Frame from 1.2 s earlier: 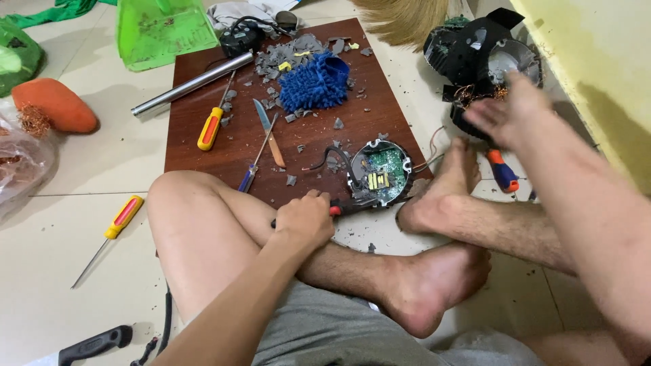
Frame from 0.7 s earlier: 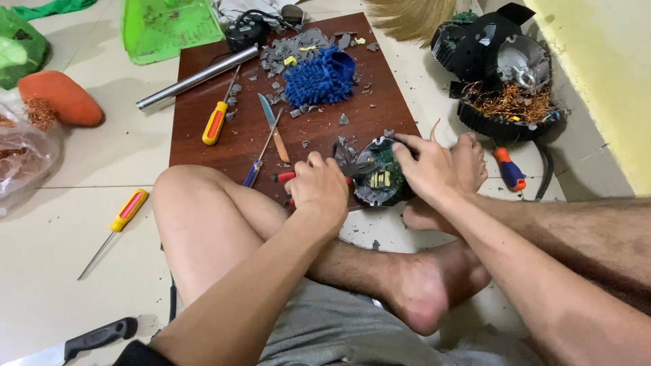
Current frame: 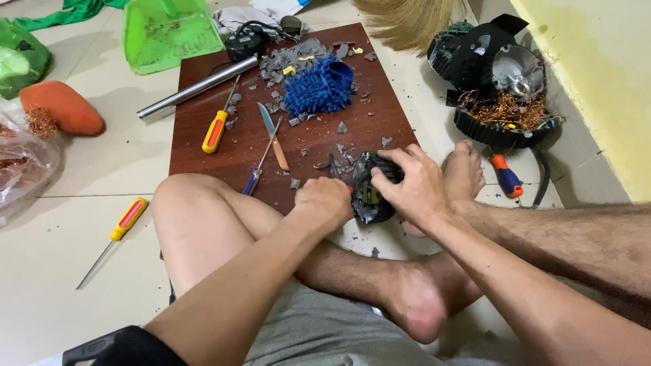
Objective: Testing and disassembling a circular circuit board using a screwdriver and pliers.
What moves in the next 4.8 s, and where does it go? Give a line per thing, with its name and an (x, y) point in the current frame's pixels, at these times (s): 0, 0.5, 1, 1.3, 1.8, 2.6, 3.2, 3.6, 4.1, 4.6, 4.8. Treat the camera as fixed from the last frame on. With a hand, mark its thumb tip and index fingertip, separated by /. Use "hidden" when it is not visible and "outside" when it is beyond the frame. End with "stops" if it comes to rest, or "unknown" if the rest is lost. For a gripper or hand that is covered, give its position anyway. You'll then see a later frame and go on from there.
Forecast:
left hand: (338, 195)/(334, 202) (366, 207)/(346, 215) (342, 209)/(335, 206) (342, 211)/(335, 204) (365, 210)/(356, 219) (347, 212)/(338, 206) (339, 198)/(327, 195) (344, 203)/(331, 204) (344, 206)/(332, 209) (346, 211)/(333, 212) (347, 211)/(333, 211)
right hand: (375, 173)/(379, 157) (394, 163)/(394, 159) (397, 155)/(398, 160) (397, 155)/(396, 163) (399, 157)/(399, 159) (395, 159)/(397, 156) (397, 153)/(401, 154) (398, 179)/(383, 172) (393, 187)/(386, 177) (394, 184)/(391, 180) (390, 176)/(390, 172)

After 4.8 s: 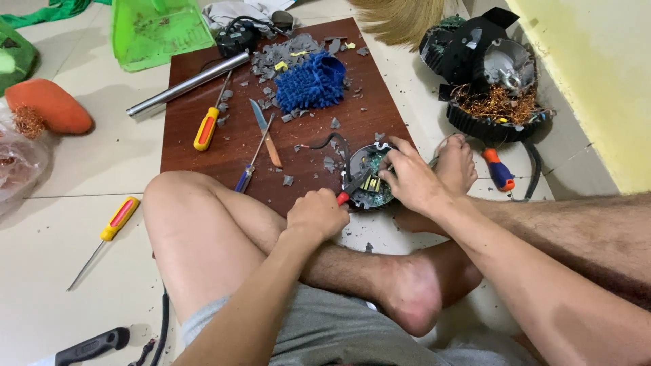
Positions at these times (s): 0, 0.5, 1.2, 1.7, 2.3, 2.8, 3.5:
circular circuit board in metal housing: (372, 176) (372, 177) (371, 178) (371, 177) (372, 175) (371, 168) (390, 158)
red-handled pliers: (343, 197) (343, 198) (345, 199) (345, 197) (345, 197) (329, 169) (299, 160)
left hand: (340, 210)/(326, 210) (341, 209)/(327, 211) (341, 207)/(327, 211) (341, 206)/(327, 209) (342, 207)/(329, 210) (330, 183)/(323, 184) (300, 166)/(291, 171)
right hand: (383, 174)/(383, 170) (394, 173)/(386, 165) (387, 188)/(382, 176) (386, 183)/(383, 178) (387, 185)/(391, 182) (475, 90)/(494, 94) (411, 145)/(427, 132)

